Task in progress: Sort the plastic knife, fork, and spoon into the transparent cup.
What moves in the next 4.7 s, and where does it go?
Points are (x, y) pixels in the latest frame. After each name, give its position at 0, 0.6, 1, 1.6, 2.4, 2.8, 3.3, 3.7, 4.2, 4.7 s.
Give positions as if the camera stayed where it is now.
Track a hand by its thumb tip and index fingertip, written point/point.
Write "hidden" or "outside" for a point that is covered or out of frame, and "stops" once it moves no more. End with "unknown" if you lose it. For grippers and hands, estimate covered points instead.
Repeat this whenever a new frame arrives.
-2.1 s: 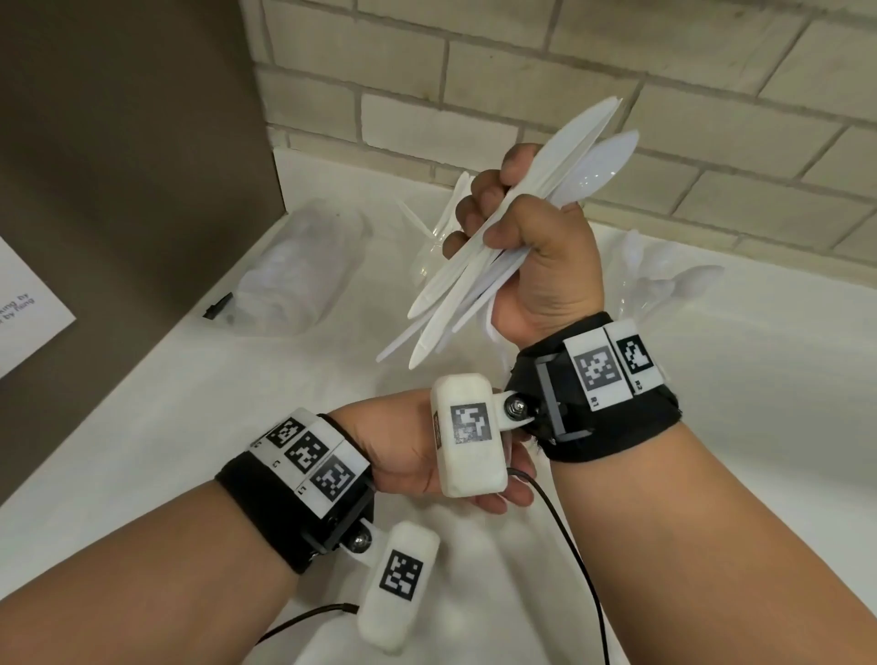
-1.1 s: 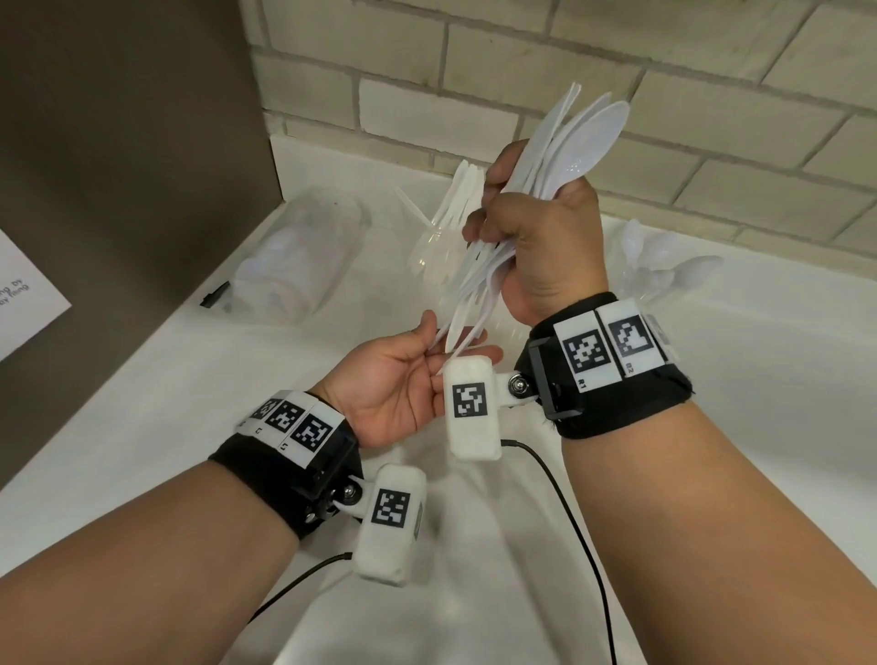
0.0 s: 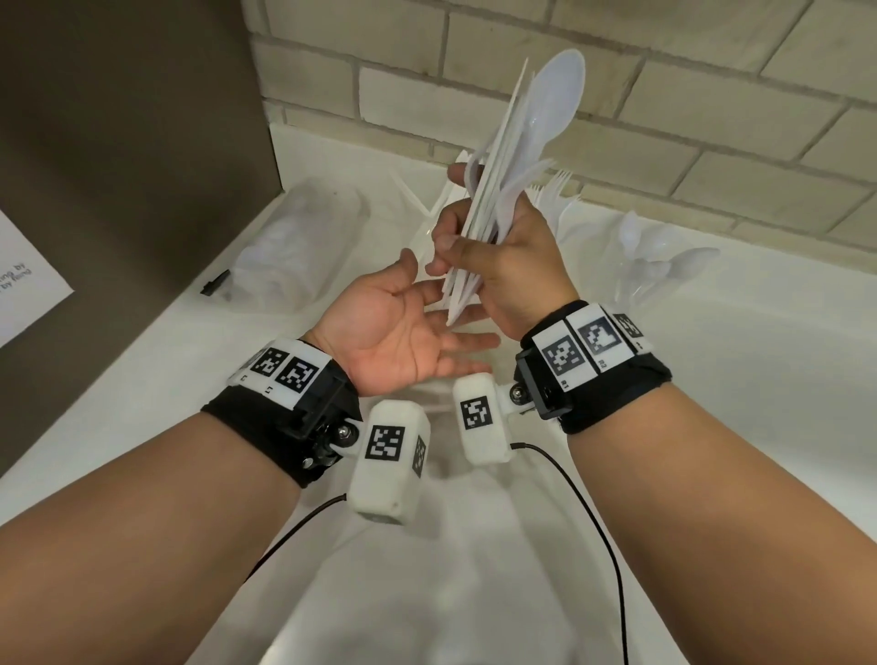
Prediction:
bunch of white plastic cutlery: (504, 185) (430, 262) (432, 267) (418, 226) (384, 245) (396, 250) (387, 233) (363, 236) (341, 245) (357, 258)
pair of white plastic knives: hidden hidden hidden hidden hidden hidden (417, 267) (423, 259) (493, 109) hidden
left hand: (422, 254)/(485, 291) (422, 95)/(460, 121) (477, 170)/(452, 217) (450, 205)/(429, 152) (431, 265)/(429, 261) (455, 293)/(452, 281) (399, 209)/(430, 277) (390, 225)/(413, 269) (360, 224)/(375, 262) (382, 240)/(398, 263)
right hand: (441, 241)/(455, 179) (402, 326)/(412, 309) (383, 319)/(409, 313) (368, 343)/(419, 327) (406, 227)/(413, 233) (388, 250)/(417, 247) (417, 228)/(440, 248) (426, 224)/(419, 232) (486, 106)/(480, 101) (456, 134)/(471, 128)

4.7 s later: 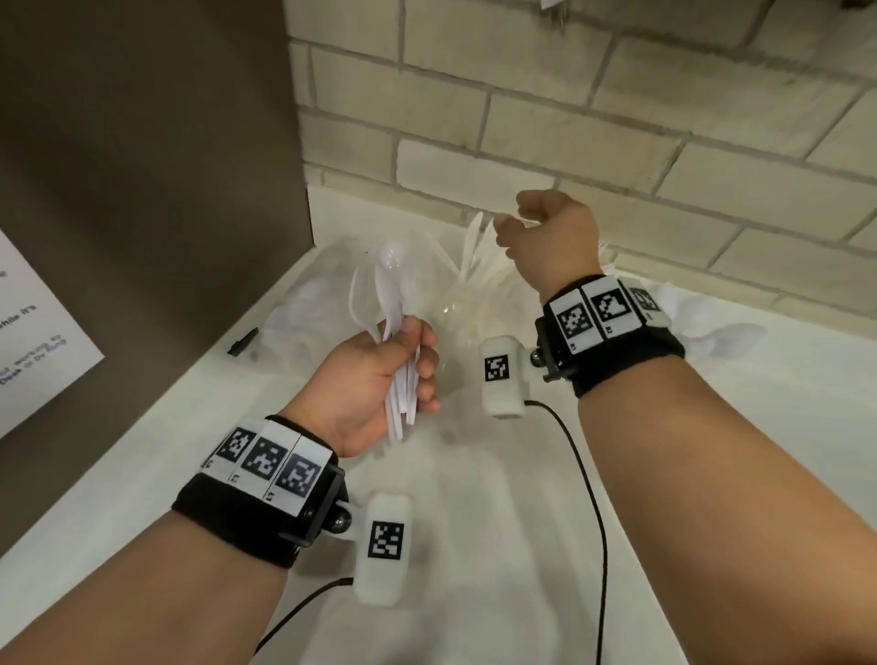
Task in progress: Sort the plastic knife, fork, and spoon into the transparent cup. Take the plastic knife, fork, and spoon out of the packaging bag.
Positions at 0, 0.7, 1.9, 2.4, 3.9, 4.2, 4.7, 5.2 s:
bunch of white plastic cutlery: (395, 336) (419, 311) (471, 332) (500, 342) hidden hidden hidden hidden
translucent bag with black zipper: (308, 308) (308, 308) (308, 308) (308, 308) (346, 291) (410, 363) (421, 455) (449, 464)
left hand: (421, 319)/(436, 343) (448, 327)/(440, 339) (487, 328)/(491, 368) (509, 325)/(517, 377) (326, 366)/(329, 344) (363, 420)/(371, 417) (361, 441)/(369, 396) (431, 401)/(451, 370)
right hand: (496, 210)/(510, 203) (428, 298)/(447, 293) (567, 260)/(590, 232) (571, 248)/(568, 237) (570, 304)/(576, 263) (455, 353)/(454, 319) (462, 438)/(450, 411) (507, 441)/(498, 389)

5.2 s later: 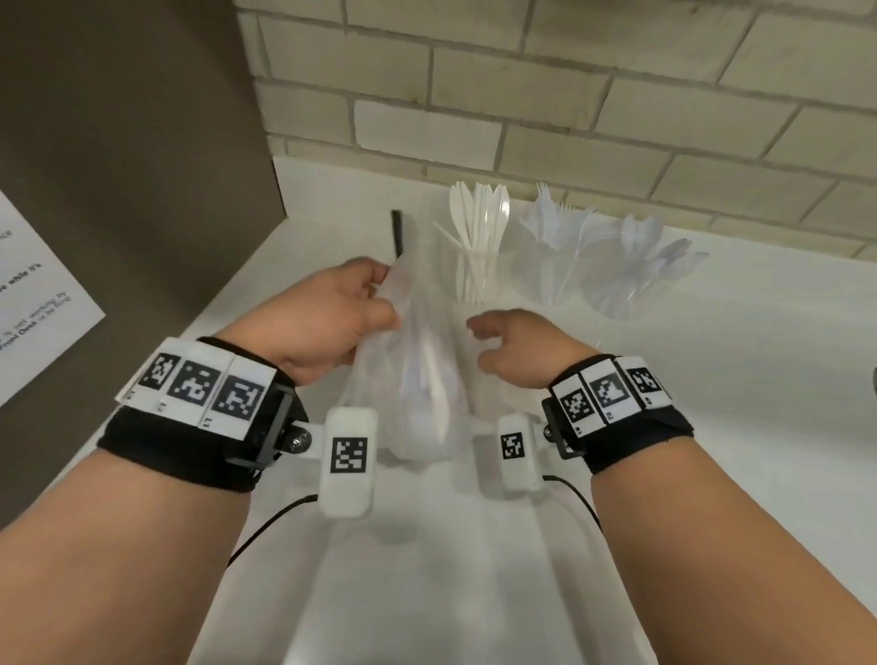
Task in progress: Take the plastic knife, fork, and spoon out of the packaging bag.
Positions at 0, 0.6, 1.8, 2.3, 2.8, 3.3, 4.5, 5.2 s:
translucent bag with black zipper: (418, 363) (476, 404) (483, 323) (476, 323) (459, 352) (460, 334) (442, 385) (431, 413)
left hand: (400, 319)/(414, 290) (432, 417)/(475, 377) (430, 160)/(425, 136) (334, 142)/(391, 191) (469, 246)/(453, 269) (436, 303)/(409, 291) (393, 367)/(398, 301) (416, 356)/(430, 354)
right hand: (475, 357)/(465, 318) (529, 231)/(520, 257) (471, 159)/(475, 173) (631, 151)/(614, 159) (453, 273)/(488, 225) (494, 231)/(491, 195) (474, 349)/(442, 291) (442, 397)/(405, 372)

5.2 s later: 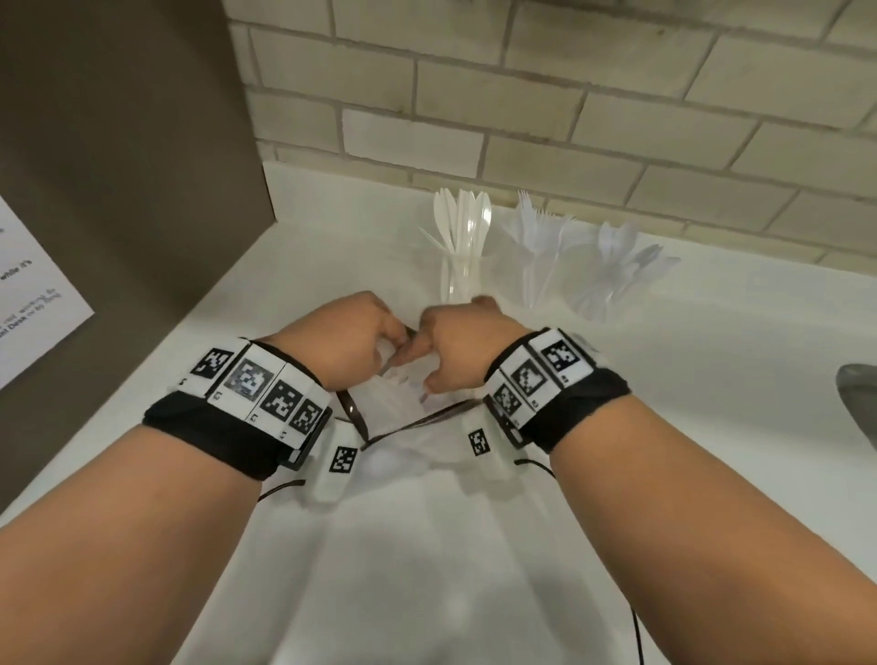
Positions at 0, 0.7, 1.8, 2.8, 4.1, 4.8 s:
translucent bag with black zipper: (408, 404) (388, 395) (376, 377) (374, 378) (372, 386) (367, 390)
bunch of white plastic cutlery: hidden hidden (361, 378) (355, 374) (366, 371) (374, 330)
left hand: (397, 353)/(411, 352) (373, 374)/(352, 363) (312, 381)/(339, 321) (308, 362)/(343, 323) (343, 368)/(357, 334) (352, 388)/(358, 320)
right hand: (422, 393)/(387, 369) (385, 371)/(382, 359) (396, 391)/(387, 360) (376, 392)/(373, 369) (378, 394)/(379, 382) (361, 353)/(356, 286)

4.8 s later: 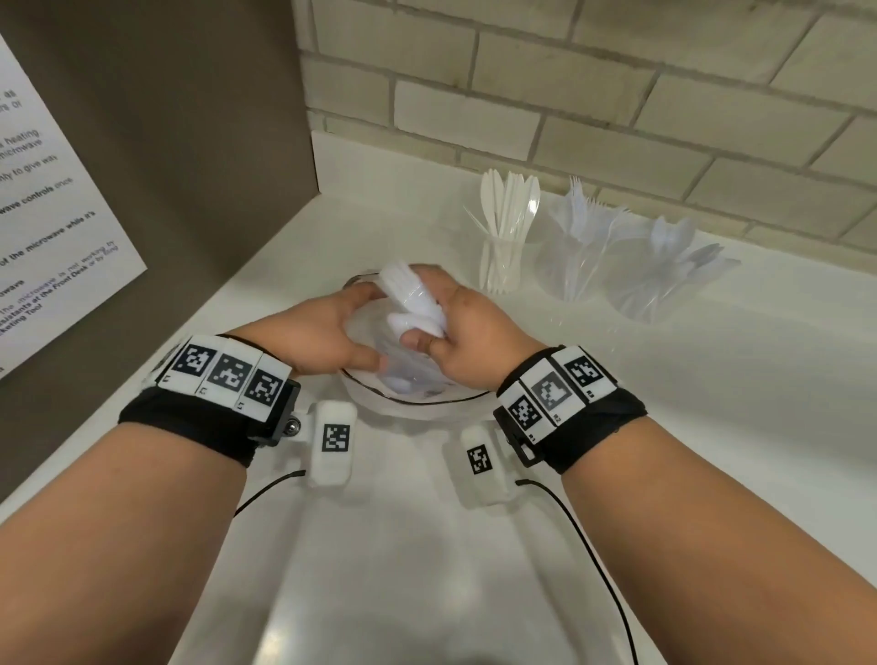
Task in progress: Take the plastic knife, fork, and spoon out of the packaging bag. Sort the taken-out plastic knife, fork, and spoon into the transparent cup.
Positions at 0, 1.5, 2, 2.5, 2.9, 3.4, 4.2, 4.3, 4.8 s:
translucent bag with black zipper: (404, 367) (356, 316) (304, 283) stops
bunch of white plastic cutlery: (415, 308) (565, 212) (534, 174) (501, 184) (448, 289) (442, 261) (427, 267) (431, 269) (434, 280)
left hand: (388, 365)/(397, 297) (349, 227)/(354, 199) (427, 217)/(504, 250) (404, 160)/(468, 196) (443, 141)/(485, 170) (491, 273)/(497, 265) (473, 272)/(485, 275) (483, 280)/(495, 282) (476, 300)/(495, 293)
right hand: (400, 330)/(400, 262) (554, 158)/(603, 143) (455, 198)/(475, 184) (439, 250)/(454, 243) (418, 353)/(426, 348) (397, 343)/(382, 299) (464, 218)/(475, 253) (481, 222)/(488, 257) (493, 192)/(503, 209)

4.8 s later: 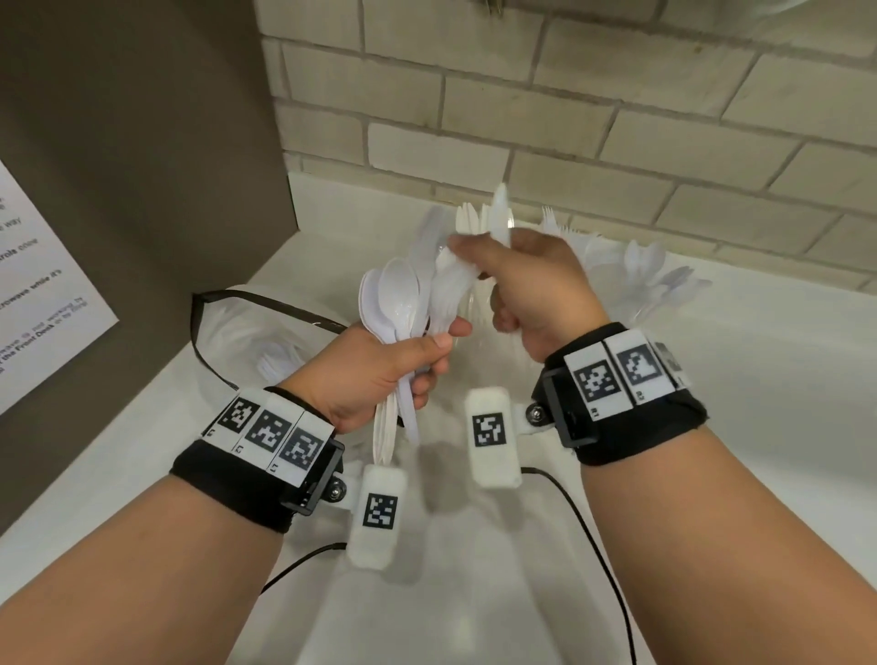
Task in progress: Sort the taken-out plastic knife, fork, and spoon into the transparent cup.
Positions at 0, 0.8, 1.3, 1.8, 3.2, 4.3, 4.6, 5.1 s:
bunch of white plastic cutlery: (408, 322) (408, 289) (404, 301) (415, 285) (396, 281) (417, 275) (413, 279) (404, 295)
few white plastic knives: (499, 240) (463, 271) (502, 253) (465, 257) (491, 300) (460, 258) (470, 236) (531, 217)
left hand: (451, 339)/(470, 331) (427, 321)/(417, 333) (439, 306)/(416, 301) (450, 312)/(422, 284) (418, 299)/(421, 293) (427, 299)/(412, 277) (422, 304)/(405, 289) (416, 308)/(414, 314)
right hand: (462, 234)/(472, 249) (382, 289)/(439, 276) (444, 263)/(466, 255) (411, 272)/(436, 291) (492, 237)/(481, 236) (402, 276)/(427, 294) (435, 232)/(445, 257) (520, 184)/(500, 183)

